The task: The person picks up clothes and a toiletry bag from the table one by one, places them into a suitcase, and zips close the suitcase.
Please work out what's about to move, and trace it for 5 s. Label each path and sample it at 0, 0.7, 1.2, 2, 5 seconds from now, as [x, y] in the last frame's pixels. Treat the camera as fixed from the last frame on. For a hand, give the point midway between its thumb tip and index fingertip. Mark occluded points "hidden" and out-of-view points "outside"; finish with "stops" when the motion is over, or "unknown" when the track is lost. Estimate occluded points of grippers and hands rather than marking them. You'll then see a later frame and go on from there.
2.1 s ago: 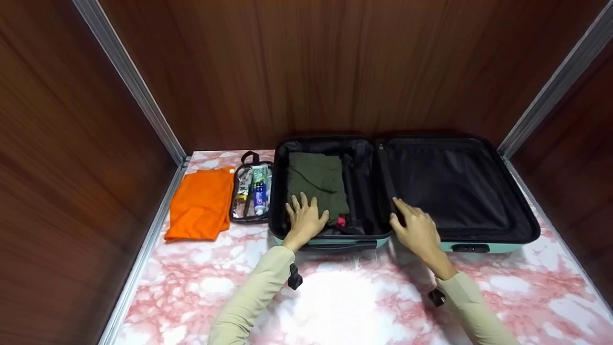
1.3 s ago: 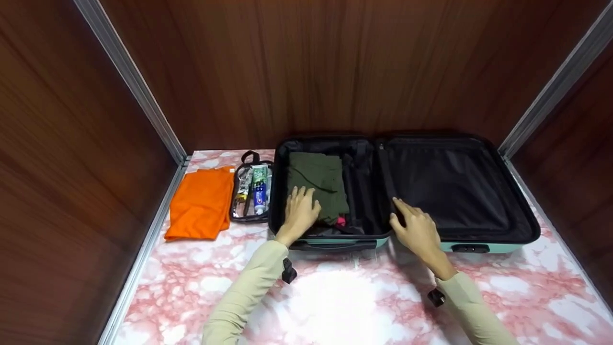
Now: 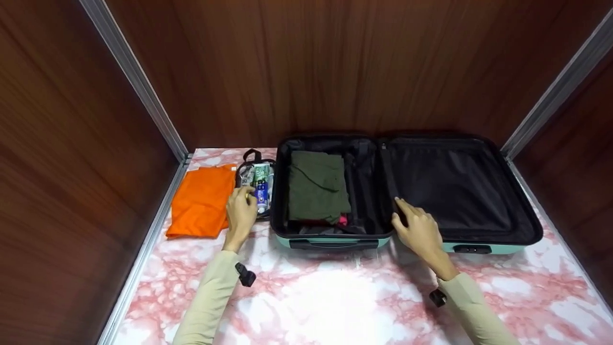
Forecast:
left hand: [257, 190] [231, 204] [204, 222] [200, 222] unknown

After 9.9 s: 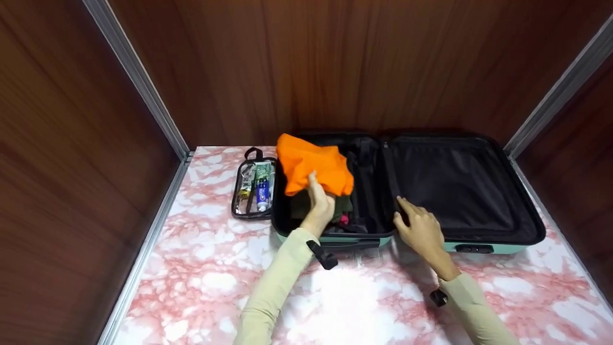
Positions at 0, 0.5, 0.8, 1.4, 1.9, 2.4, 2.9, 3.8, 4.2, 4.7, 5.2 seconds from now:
folded orange garment: [314, 166] [312, 175] [313, 178] [313, 180] [313, 180] [314, 182] stops
left hand: [320, 165] [319, 184] [330, 193] [348, 199] [316, 174] [299, 163] [318, 176] [319, 173] [332, 180] unknown

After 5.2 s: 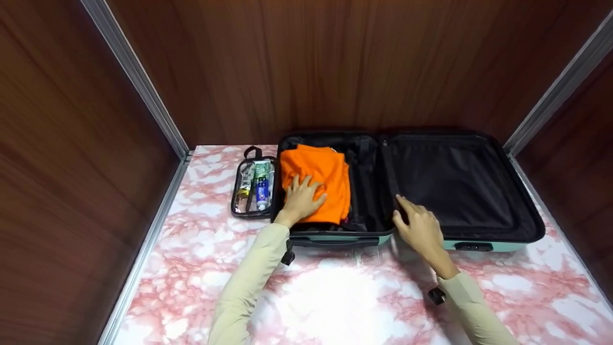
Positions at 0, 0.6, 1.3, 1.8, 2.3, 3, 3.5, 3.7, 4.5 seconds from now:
left hand: [329, 186] [291, 173] [264, 186] [250, 194] [243, 201] [242, 202] [244, 196] [245, 197] [239, 197]

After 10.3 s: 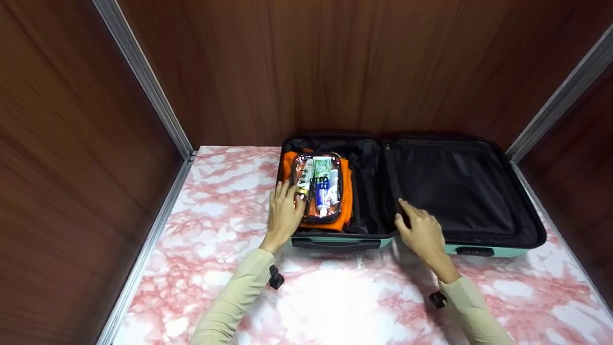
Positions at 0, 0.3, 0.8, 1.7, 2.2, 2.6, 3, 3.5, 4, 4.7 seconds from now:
left hand: [304, 189] [290, 188] [284, 190] stops
right hand: [403, 204] [403, 204] [416, 208] [493, 215] [526, 238] [518, 241] [522, 236] [537, 220] [530, 199] [455, 179]

